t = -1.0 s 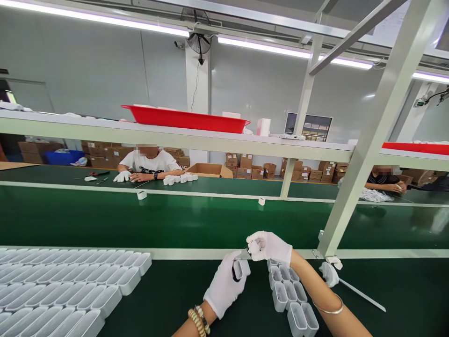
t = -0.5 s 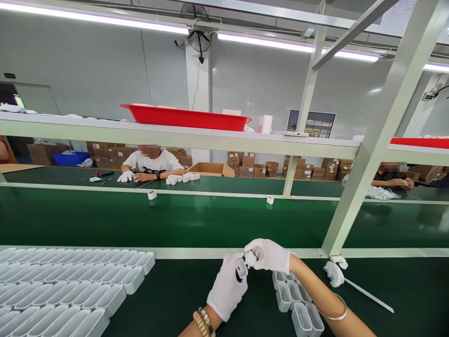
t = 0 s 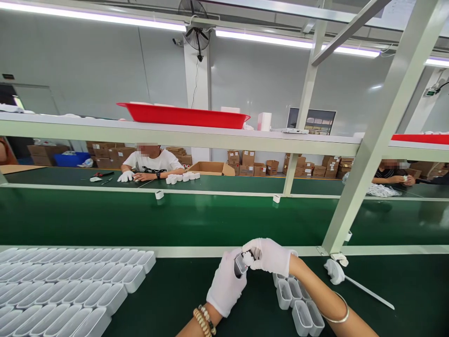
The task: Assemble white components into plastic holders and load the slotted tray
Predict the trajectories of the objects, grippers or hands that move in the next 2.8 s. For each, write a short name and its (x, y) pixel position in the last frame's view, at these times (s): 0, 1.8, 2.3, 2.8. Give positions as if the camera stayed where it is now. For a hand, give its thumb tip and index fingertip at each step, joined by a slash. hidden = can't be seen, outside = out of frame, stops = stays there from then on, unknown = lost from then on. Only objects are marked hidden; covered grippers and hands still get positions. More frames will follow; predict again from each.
left hand: (242, 267)/(243, 252) (245, 273)/(246, 256) (245, 273)/(247, 254) (243, 276)/(248, 255)

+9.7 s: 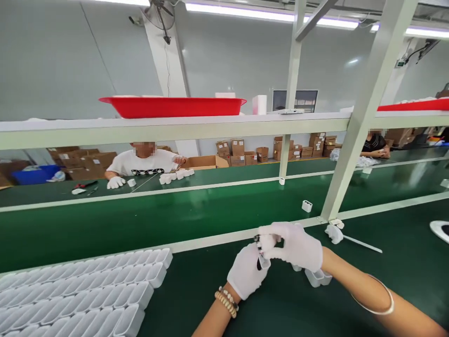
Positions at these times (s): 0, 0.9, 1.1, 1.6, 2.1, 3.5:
white component with wires: (265, 242) (274, 257) (274, 257) (274, 259) (274, 261) (266, 254)
left hand: (264, 259)/(267, 255) (263, 261)/(265, 248) (263, 261)/(264, 248) (264, 265)/(266, 251) (267, 270)/(267, 259) (261, 260)/(260, 245)
right hand: (263, 257)/(259, 246) (274, 264)/(270, 251) (274, 265)/(272, 252) (275, 268)/(274, 257) (271, 271)/(276, 260) (274, 261)/(270, 253)

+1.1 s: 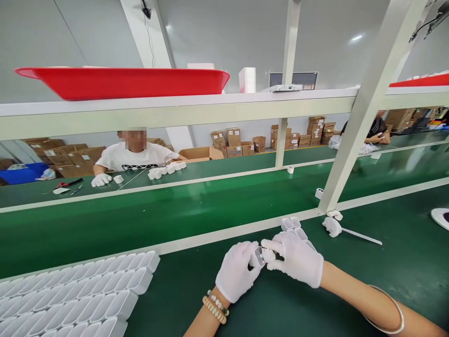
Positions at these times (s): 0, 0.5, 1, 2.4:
white component with wires: (268, 255) (268, 257) (268, 260) (259, 252)
left hand: (257, 259)/(258, 245) (257, 263)/(260, 248) (261, 269)/(261, 257) (254, 259)/(253, 243)
right hand: (268, 264)/(266, 250) (269, 267)/(268, 255) (265, 271)/(270, 258) (268, 260)/(264, 250)

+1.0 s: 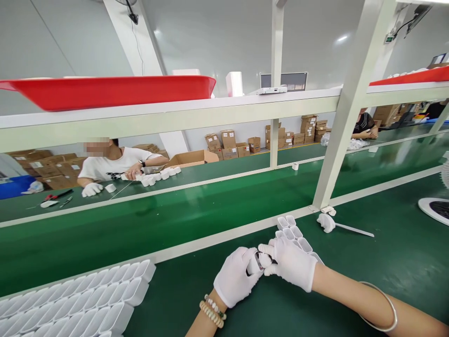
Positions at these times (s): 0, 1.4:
white plastic holder: (256, 264) (248, 257)
white component with wires: (265, 259) (256, 253)
left hand: (258, 269)/(258, 258) (251, 260)/(250, 244)
right hand: (262, 271)/(267, 258) (265, 260)/(260, 250)

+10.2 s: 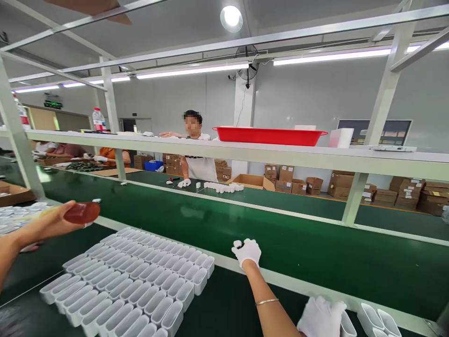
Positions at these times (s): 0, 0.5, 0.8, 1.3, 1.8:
white component with wires: (238, 244) (238, 228) (273, 251) (366, 313) (361, 319)
right hand: (236, 245)/(242, 247) (231, 223)/(234, 221) unknown

